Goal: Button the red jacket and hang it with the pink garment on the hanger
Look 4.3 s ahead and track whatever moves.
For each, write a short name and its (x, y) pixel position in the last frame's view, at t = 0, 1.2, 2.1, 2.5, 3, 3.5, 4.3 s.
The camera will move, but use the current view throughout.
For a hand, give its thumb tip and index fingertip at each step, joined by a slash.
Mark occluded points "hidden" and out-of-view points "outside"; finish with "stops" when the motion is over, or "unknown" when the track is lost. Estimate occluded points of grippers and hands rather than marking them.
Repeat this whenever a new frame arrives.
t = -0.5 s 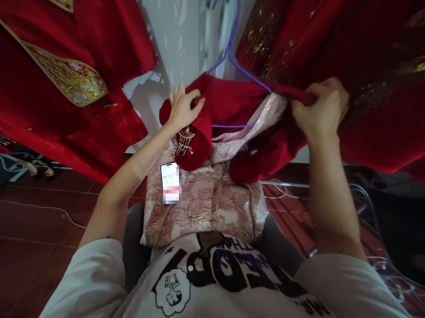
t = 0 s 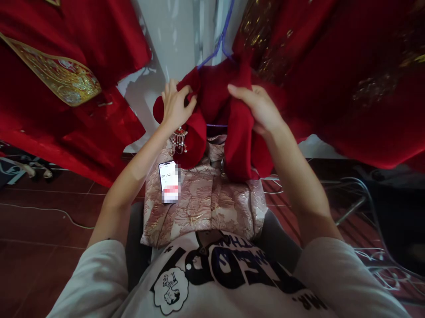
red jacket with jeweled buttons: (218, 115) (215, 116) (217, 112) (216, 111) (215, 116) (214, 120) (212, 122)
left hand: (199, 96)/(194, 97) (207, 125)/(202, 124) (210, 125)/(209, 123) (207, 127)/(209, 128) (190, 138)/(195, 133) (186, 145)/(192, 135) (186, 139)/(189, 133)
right hand: (222, 86)/(224, 101) (215, 124)/(217, 116) (211, 118)/(211, 111) (209, 122)/(211, 113) (231, 143)/(227, 122) (244, 152)/(247, 130) (200, 145)/(193, 143)

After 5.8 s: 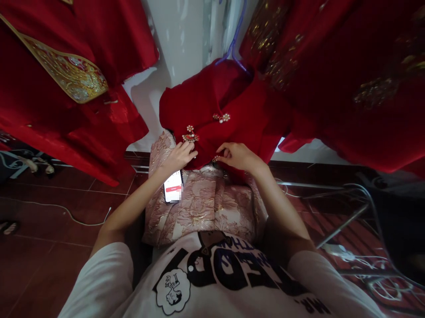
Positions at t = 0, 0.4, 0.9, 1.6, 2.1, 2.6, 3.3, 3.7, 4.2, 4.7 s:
left hand: (190, 153)/(195, 155) (192, 156)/(194, 156) (193, 160)/(195, 157) (192, 158)/(192, 159) (192, 160)/(194, 154) (197, 158)/(194, 161) (189, 130)/(192, 133) (188, 130)/(191, 134) (190, 132)/(191, 136) (186, 126)/(196, 133)
right hand: (218, 158)/(216, 154) (217, 159)/(217, 157) (211, 164)/(205, 167) (198, 168)/(193, 158) (206, 161)/(201, 156) (225, 146)/(220, 141) (228, 146)/(222, 141) (227, 146)/(222, 142) (227, 129)/(224, 119) (217, 124)/(214, 117)

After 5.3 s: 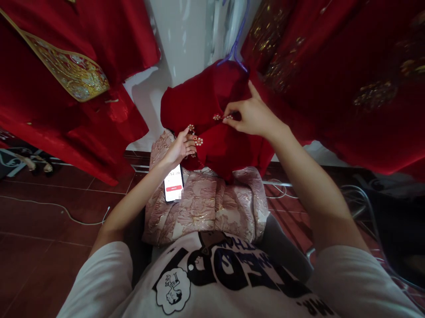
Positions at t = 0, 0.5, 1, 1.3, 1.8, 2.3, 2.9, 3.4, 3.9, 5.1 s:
red jacket with jeweled buttons: (218, 122) (219, 122) (221, 111) (226, 103) (226, 103) (258, 165) stops
pink brocade garment: (207, 203) (207, 203) (207, 203) (207, 203) (207, 203) (214, 179) (213, 179) (211, 181) stops
left hand: (188, 127)/(195, 136) (200, 131)/(203, 135) (203, 117)/(203, 120) (186, 116)/(182, 91) (169, 93)/(165, 94) (172, 99)/(170, 93) (167, 98)/(165, 105) (165, 108)/(161, 111) (174, 129)/(174, 124) (199, 128)/(202, 120)
right hand: (223, 120)/(219, 120) (220, 103)/(216, 92) (214, 117)/(237, 99) (241, 120)/(265, 103) (257, 99)/(274, 95) (267, 111)/(272, 106) (294, 109)/(282, 109) (281, 129)/(277, 132) (285, 133)/(281, 138) (310, 126)/(305, 122)

